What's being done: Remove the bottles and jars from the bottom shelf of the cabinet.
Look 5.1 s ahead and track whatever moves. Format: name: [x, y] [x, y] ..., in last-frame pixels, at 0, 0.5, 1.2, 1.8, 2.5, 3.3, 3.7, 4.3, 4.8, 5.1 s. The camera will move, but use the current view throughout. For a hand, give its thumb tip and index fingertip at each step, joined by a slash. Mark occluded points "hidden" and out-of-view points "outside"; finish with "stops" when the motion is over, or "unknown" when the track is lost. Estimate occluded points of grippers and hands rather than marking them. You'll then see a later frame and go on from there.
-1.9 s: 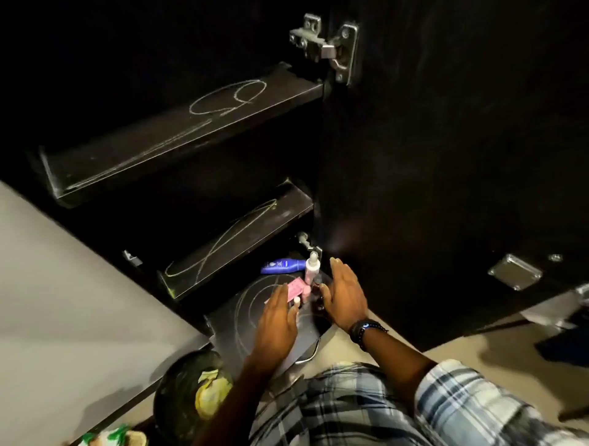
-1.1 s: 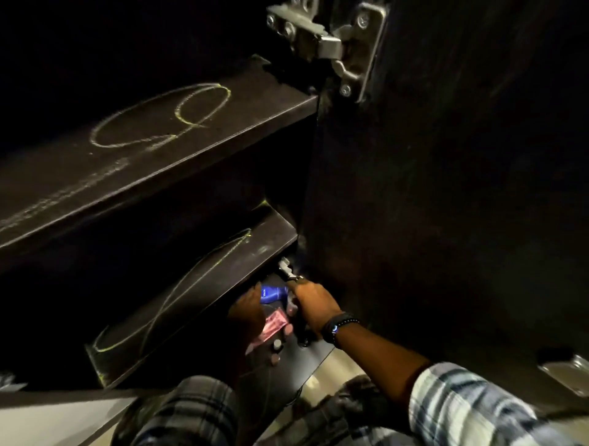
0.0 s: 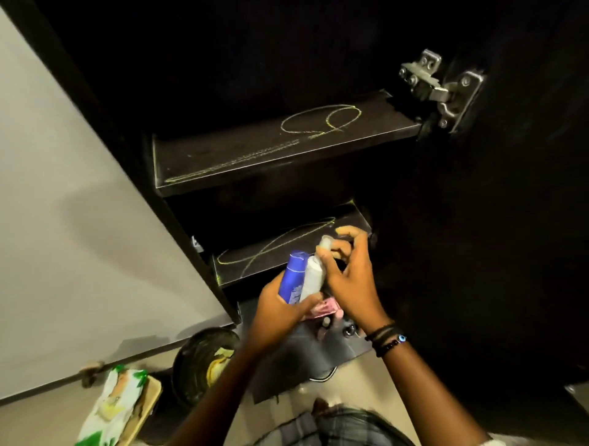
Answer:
blue lotion bottle: [293, 278] [255, 223] hidden [274, 141] [286, 293] [254, 295] [251, 295] stops
white spray bottle: [314, 274] [290, 222] hidden [324, 151] [304, 307] [261, 290] [255, 293] stops
left hand: [321, 300]/[310, 281] [303, 255]/[286, 237] unknown
right hand: [320, 249]/[334, 233] [289, 203]/[280, 181] unknown

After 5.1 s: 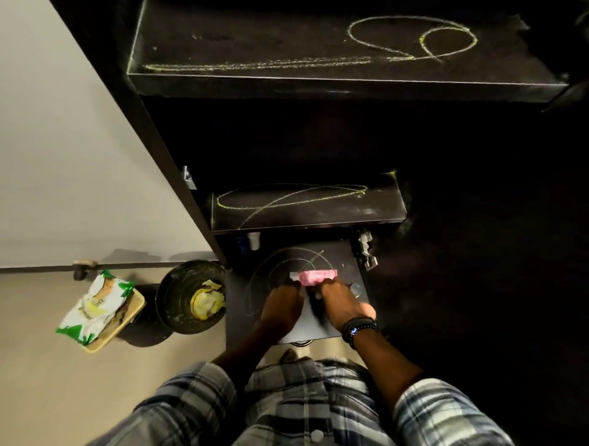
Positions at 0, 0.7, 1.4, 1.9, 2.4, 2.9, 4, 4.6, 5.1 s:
pink tube: [315, 277] [315, 277] [298, 269] [277, 282] [247, 302] stops
small pink-capped bottle: [336, 291] [336, 291] [336, 291] [336, 291] [336, 291] hidden [271, 273] [263, 271] [262, 273]
small dark jar: [355, 290] [355, 290] [355, 290] [355, 290] [355, 290] [339, 282] [287, 277] [276, 282] [276, 285]
left hand: [299, 290]/[297, 291] [248, 267]/[248, 270] [248, 266]/[246, 269] [258, 309]/[243, 283] [241, 333]/[244, 319] [313, 306]/[313, 282] [271, 270]/[269, 275] [269, 269]/[264, 277] [325, 315]/[334, 292]
right hand: [326, 293]/[314, 284] [265, 252]/[263, 255] [300, 277]/[297, 267] [279, 276]/[279, 284] [252, 297]/[252, 301] [339, 280]/[335, 267] [292, 284]/[286, 269] [278, 287]/[273, 272] [348, 313]/[347, 296]

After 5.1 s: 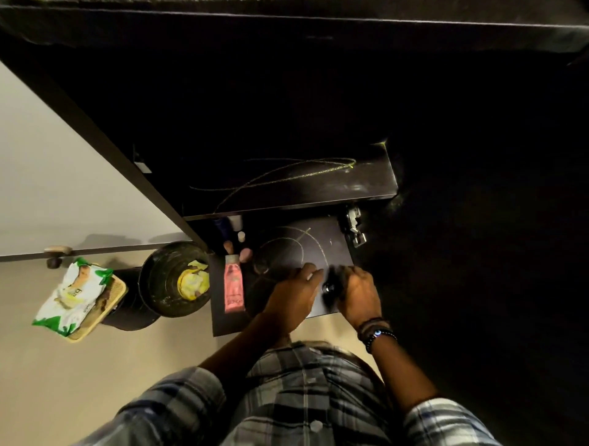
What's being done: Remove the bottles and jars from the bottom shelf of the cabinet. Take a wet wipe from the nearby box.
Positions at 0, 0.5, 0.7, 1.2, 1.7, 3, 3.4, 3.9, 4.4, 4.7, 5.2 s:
peach oval-topped bottle: [348, 290] [327, 293] [318, 294] [257, 302] [254, 307] hidden hidden hidden hidden hidden hidden
small black shiny-capped bottle: [329, 290] [332, 291] [306, 293] [222, 316] [221, 325] hidden hidden hidden hidden hidden hidden
green and white wipes pack: [74, 296] [74, 296] [74, 296] [74, 296] [74, 296] [74, 296] [74, 296] [74, 296] [80, 291] [86, 290] [89, 288]
left hand: [312, 297]/[321, 274] [330, 293]/[331, 285] [306, 293]/[305, 291] [231, 325]/[229, 317] [226, 325]/[226, 319] outside [22, 331]/[14, 323] [54, 322]/[49, 312] [68, 325]/[58, 309] [73, 326]/[59, 307] [71, 324]/[55, 312]
right hand: [336, 293]/[335, 275] [343, 301]/[336, 285] [320, 298]/[318, 289] [259, 300]/[257, 294] [258, 306]/[255, 301] [36, 327]/[35, 307] [43, 315]/[43, 303] [71, 309]/[71, 299] [76, 304]/[77, 304] [72, 297]/[78, 297] [69, 299]/[75, 300]

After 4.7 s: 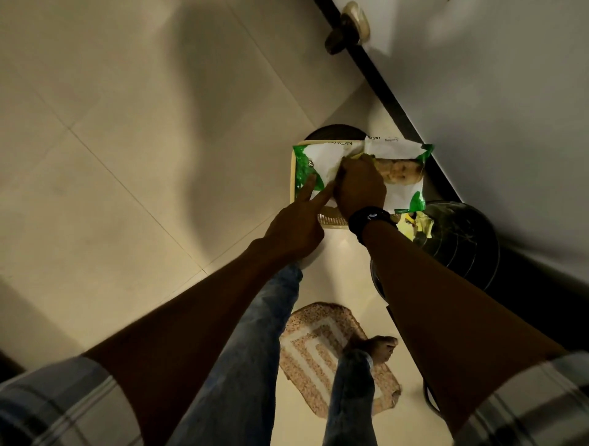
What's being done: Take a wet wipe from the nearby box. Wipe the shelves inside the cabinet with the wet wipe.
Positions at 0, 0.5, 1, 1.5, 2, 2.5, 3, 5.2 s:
white wet wipe: hidden hidden [336, 187] [362, 188] [369, 224] outside outside outside
green and white wipes pack: [361, 175] [371, 183] [347, 182] [343, 181] [339, 173] [339, 173] [339, 173] hidden
left hand: [318, 222]/[329, 176] [318, 214]/[315, 170] [331, 209]/[327, 161] [329, 210]/[320, 166] [324, 212]/[332, 192] outside outside unknown
right hand: [343, 166]/[342, 165] [352, 184]/[356, 195] [332, 184]/[337, 182] [380, 184]/[376, 175] [388, 238]/[388, 217] outside unknown

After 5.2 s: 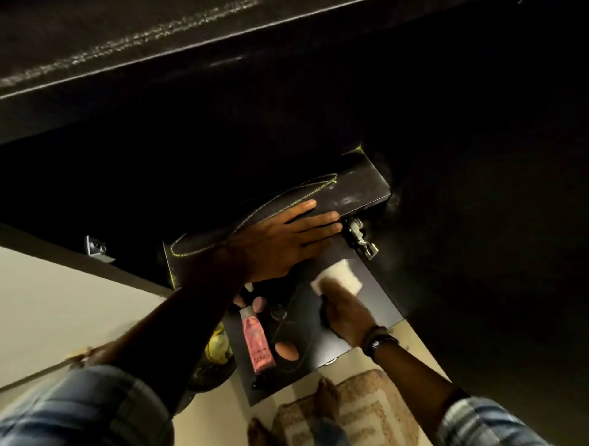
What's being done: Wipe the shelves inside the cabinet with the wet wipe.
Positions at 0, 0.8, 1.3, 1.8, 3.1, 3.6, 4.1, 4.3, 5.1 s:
white wet wipe: [337, 278] [345, 265] [350, 279] [322, 295] [363, 288] [352, 267] [341, 247] [338, 244] [314, 315]
left hand: [298, 248]/[331, 231] [296, 250]/[325, 237] [294, 253]/[320, 239] stops
right hand: [327, 303]/[322, 281] [334, 284]/[337, 255] [343, 299]/[339, 278] [326, 326]/[315, 305] [355, 309]/[353, 296] unknown

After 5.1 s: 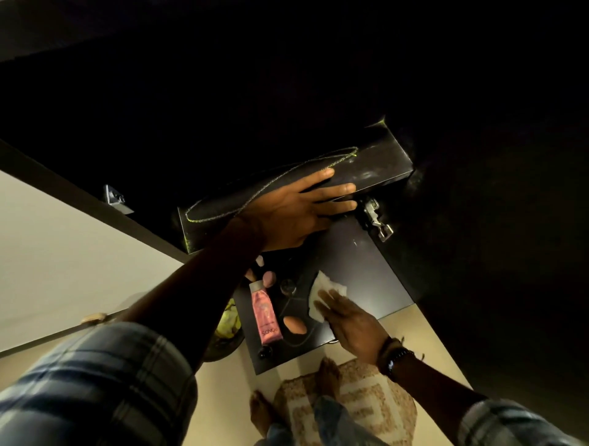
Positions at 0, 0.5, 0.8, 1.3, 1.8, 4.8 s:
white wet wipe: [325, 294] [330, 254] [353, 316] [332, 200] [309, 170] [309, 170]
left hand: [313, 228]/[337, 215] [310, 226]/[327, 219] [310, 224]/[341, 216] [286, 286]/[297, 247] [260, 323]/[239, 294] [301, 245]/[296, 246]
right hand: [332, 327]/[317, 305] [326, 274]/[322, 255] [360, 356]/[345, 333] [349, 231]/[340, 212] [314, 257]/[314, 240] [334, 248]/[335, 235]

